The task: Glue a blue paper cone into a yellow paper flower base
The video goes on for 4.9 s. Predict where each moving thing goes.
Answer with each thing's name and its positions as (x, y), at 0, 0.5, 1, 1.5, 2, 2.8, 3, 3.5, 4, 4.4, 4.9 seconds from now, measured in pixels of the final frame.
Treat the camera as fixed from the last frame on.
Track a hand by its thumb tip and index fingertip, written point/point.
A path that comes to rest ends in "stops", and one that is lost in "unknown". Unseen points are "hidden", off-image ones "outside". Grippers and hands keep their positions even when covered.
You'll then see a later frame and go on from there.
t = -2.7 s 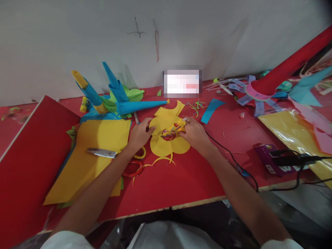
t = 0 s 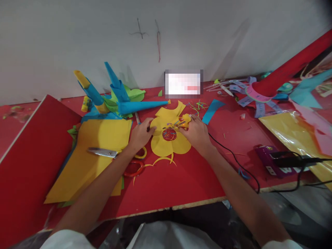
yellow paper flower: (170, 136) (170, 136) (170, 136) (170, 136) (169, 134) (166, 126) (165, 127) (167, 127) (167, 127) (171, 126) (195, 107)
yellow hot glue gun: (183, 122) (181, 123) (183, 123) (190, 119) (203, 116) (214, 118) (214, 118) (214, 118) (214, 118) (214, 118) hidden
blue paper cone: (139, 107) (139, 107) (139, 107) (139, 107) (139, 107) (139, 107) (139, 107) (139, 107) (139, 107) (139, 107) (148, 100)
left hand: (154, 127)/(155, 121) (154, 127)/(154, 120) (155, 127)/(155, 121) (155, 127)/(155, 122) (153, 125)/(147, 129) (149, 120)/(144, 125) (151, 120)/(144, 127) (151, 120)/(144, 127) (151, 120)/(144, 127) (153, 115)/(151, 119) (143, 105)/(146, 96)
right hand: (181, 126)/(182, 121) (182, 126)/(181, 122) (185, 126)/(183, 123) (186, 123)/(189, 119) (193, 121)/(202, 122) (207, 110)/(207, 113) (183, 122)/(182, 121) (185, 120)/(185, 123) (192, 116)/(188, 119) (184, 121)/(187, 126) (208, 109)/(208, 109)

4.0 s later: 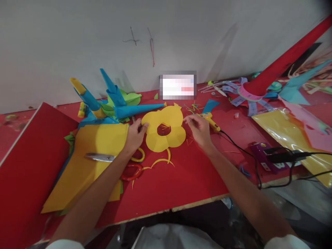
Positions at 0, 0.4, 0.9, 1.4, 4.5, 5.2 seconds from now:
yellow paper flower: (164, 129) (168, 128) (190, 109) (200, 100) (186, 91) (167, 101)
blue paper cone: (135, 110) (135, 110) (144, 104) (157, 109) hidden (164, 114)
left hand: (148, 123)/(141, 130) (149, 118)/(148, 122) (140, 108)/(143, 100) (165, 117)/(158, 109) unknown
right hand: (187, 117)/(184, 121) (180, 123)/(184, 127) (203, 110)/(203, 111) (210, 108)/(209, 111) (221, 96)/(220, 103) (199, 85)/(197, 84)

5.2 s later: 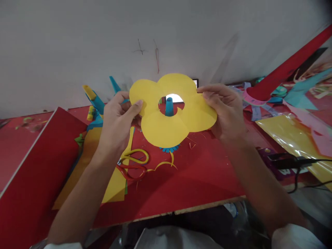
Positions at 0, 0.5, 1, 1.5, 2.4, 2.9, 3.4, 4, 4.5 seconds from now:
yellow paper flower: (172, 108) (171, 127) (170, 133) (170, 138) (169, 142) (170, 143) stops
left hand: (147, 100)/(139, 101) (154, 120)/(147, 120) (154, 129)/(149, 128) (156, 132)/(151, 131) (156, 136)/(153, 135) (154, 137)/(154, 134) (154, 139)/(151, 129) (165, 148)/(165, 137) (163, 148)/(163, 144)
right hand: (202, 94)/(200, 93) (194, 115)/(191, 114) (190, 125)/(187, 124) (187, 131)/(183, 131) (187, 137)/(181, 136) (186, 138)/(180, 138) (184, 139)/(182, 135) (178, 155)/(175, 152) (178, 156)/(175, 152)

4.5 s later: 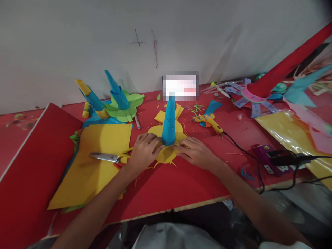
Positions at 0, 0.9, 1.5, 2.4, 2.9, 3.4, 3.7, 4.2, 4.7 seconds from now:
yellow paper flower: (168, 142) (169, 142) (169, 142) (169, 142) (169, 144) (171, 144) (165, 136) (166, 141) (166, 141)
blue paper cone: (170, 121) (170, 121) (170, 121) (170, 120) (168, 119) (170, 120) (163, 110) (166, 118) (166, 118)
gray marker pen: (137, 122) (137, 120) (157, 101) (184, 131) (184, 128) (189, 124) (196, 121) (183, 132) (180, 130)
left hand: (162, 145)/(161, 141) (140, 123)/(137, 127) (157, 117)/(146, 125) (182, 121)/(170, 106) (177, 122)/(167, 122) (176, 124)/(169, 122) (171, 118)/(165, 113) (171, 123)/(167, 120) (171, 123)/(167, 120)
right hand: (177, 153)/(174, 149) (182, 145)/(177, 146) (188, 134)/(179, 133) (177, 134)/(180, 137) (177, 130)/(179, 134) (182, 125)/(183, 128) (191, 121)/(190, 122) (176, 134)/(177, 138) (174, 132)/(174, 136)

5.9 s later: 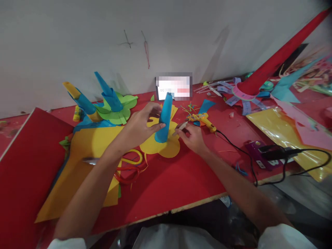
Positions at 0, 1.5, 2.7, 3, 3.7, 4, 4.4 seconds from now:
yellow paper flower: (161, 140) (163, 141) (162, 143) (158, 131) (164, 141) stops
blue paper cone: (165, 118) (164, 118) (164, 116) (151, 96) (165, 118) stops
gray marker pen: (182, 128) (174, 128) (183, 125) (188, 121) (181, 127) (176, 131) (178, 128)
left hand: (165, 124)/(163, 114) (167, 122)/(164, 119) (167, 121)/(166, 112) (158, 111)/(153, 102) (169, 121)/(166, 116) stops
right hand: (175, 129)/(176, 132) (169, 129)/(170, 132) (178, 124)/(180, 126) (185, 120)/(186, 122) (175, 128)/(181, 132) (169, 134)/(173, 137) (171, 131)/(175, 135)

